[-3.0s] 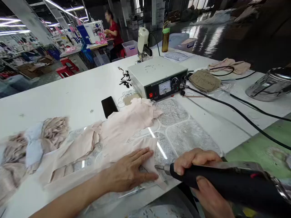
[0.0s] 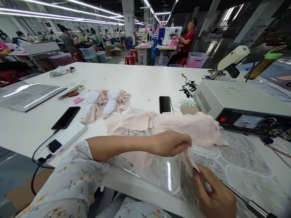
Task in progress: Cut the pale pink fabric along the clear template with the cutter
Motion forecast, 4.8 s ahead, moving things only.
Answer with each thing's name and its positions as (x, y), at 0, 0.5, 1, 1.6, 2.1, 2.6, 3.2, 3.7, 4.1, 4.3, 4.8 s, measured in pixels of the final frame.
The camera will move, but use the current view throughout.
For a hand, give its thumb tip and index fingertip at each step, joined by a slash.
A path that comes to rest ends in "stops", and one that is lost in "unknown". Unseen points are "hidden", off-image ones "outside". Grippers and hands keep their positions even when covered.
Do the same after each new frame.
pale pink fabric piece: (166, 157) (140, 156) (140, 156) (142, 158) (139, 155) (137, 144) (167, 133) (172, 130) (163, 156) (163, 166) (171, 171)
left hand: (183, 146)/(187, 149) (126, 142)/(129, 145) (121, 144)/(121, 149) (136, 163)/(147, 152) (127, 144)/(129, 142) (120, 135)/(124, 137) (157, 131)/(159, 131) (167, 127)/(165, 131) (146, 150)/(142, 155) (149, 157)/(146, 162) (170, 165)/(175, 169)
right hand: (192, 172)/(190, 163) (156, 148)/(151, 150) (163, 146)/(167, 157) (156, 182)/(147, 169) (157, 148)/(151, 140) (151, 139)/(153, 142) (181, 128)/(182, 127) (175, 134)/(178, 129) (189, 178)/(178, 170) (183, 187)/(175, 172) (215, 178)/(211, 163)

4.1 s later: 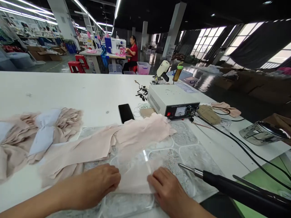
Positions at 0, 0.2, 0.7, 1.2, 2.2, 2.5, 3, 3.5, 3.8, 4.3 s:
black handheld cutter with metal tip: (239, 191) (239, 191) (239, 191) (242, 189) (231, 170) (227, 165) (224, 162) (220, 160) (218, 159) (211, 159)
pale pink fabric piece: (134, 176) (135, 189) (144, 190) (148, 187) (147, 180) (146, 181) (145, 181) (146, 182) (146, 182) (144, 185)
left hand: (113, 181)/(108, 193) (119, 187)/(117, 197) (142, 184)/(148, 184) (156, 171)/(165, 165) (154, 170)/(164, 167) (155, 171)/(163, 167) (154, 171)/(162, 167) (156, 171)/(163, 167) stops
right hand: (161, 183)/(151, 182) (158, 200)/(147, 189) (177, 170)/(171, 159) (230, 189)/(235, 176) (235, 169)/(225, 160) (222, 162)/(216, 156) (216, 160)/(211, 156) (213, 157)/(210, 153) (208, 155)/(207, 153) (202, 156)/(199, 152)

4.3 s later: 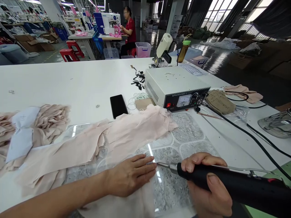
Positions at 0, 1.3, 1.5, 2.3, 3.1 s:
black handheld cutter with metal tip: (225, 181) (241, 197) (248, 201) outside hidden
pale pink fabric piece: (133, 197) (132, 200) (131, 201) (142, 188) (142, 180)
left hand: (149, 180)/(156, 174) (149, 181)/(157, 174) (150, 187)/(156, 176) (141, 196)/(146, 192) (148, 200)/(158, 192)
right hand: (209, 171)/(206, 165) (221, 181)/(215, 175) (222, 180)/(218, 172) (245, 200)/(241, 191) outside

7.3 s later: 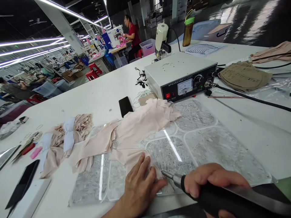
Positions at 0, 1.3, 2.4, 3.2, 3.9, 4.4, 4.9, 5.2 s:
black handheld cutter with metal tip: (225, 201) hidden (184, 171) (189, 165) (190, 168) (191, 170) (190, 167) (211, 186)
left hand: (162, 179)/(155, 169) (161, 179)/(154, 170) (163, 181)/(153, 171) (161, 180)/(154, 171) (161, 179)/(154, 171) (162, 180)/(154, 171) (162, 180)/(153, 170) (143, 166)/(149, 164)

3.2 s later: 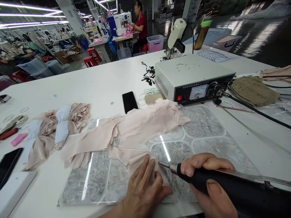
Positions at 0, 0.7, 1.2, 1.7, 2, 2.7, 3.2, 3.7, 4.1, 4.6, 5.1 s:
black handheld cutter with metal tip: (223, 183) (223, 187) (224, 189) (224, 186) (247, 209) outside (287, 188) outside outside outside outside
pale pink fabric piece: (139, 162) (138, 163) (138, 163) (138, 162) (141, 165) (151, 162) (154, 180) (162, 182) (160, 179) (161, 177) (161, 180)
left hand: (168, 187)/(159, 176) (168, 186)/(159, 176) (169, 187)/(159, 176) (170, 188)/(159, 175) (151, 170)/(157, 168) (148, 154)/(144, 160) (164, 170)/(166, 166) (186, 176)/(191, 175) (189, 170)/(187, 172) (189, 168)/(189, 172) (190, 171)/(190, 174)

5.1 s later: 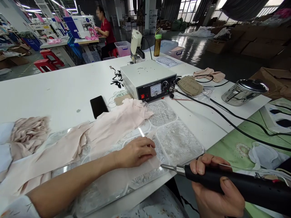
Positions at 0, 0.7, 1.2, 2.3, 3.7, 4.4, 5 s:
black handheld cutter with metal tip: (227, 182) (224, 182) (220, 181) (220, 180) (221, 181) (226, 181) (226, 181)
left hand: (153, 155)/(155, 157) (155, 163)/(155, 165) (155, 165)/(154, 164) (154, 166)/(156, 163) stops
right hand: (223, 176)/(221, 168) (225, 179)/(216, 164) (229, 182)/(219, 169) (231, 182)/(220, 170) (231, 182)/(219, 169) (229, 180)/(217, 166) (230, 181)/(218, 166)

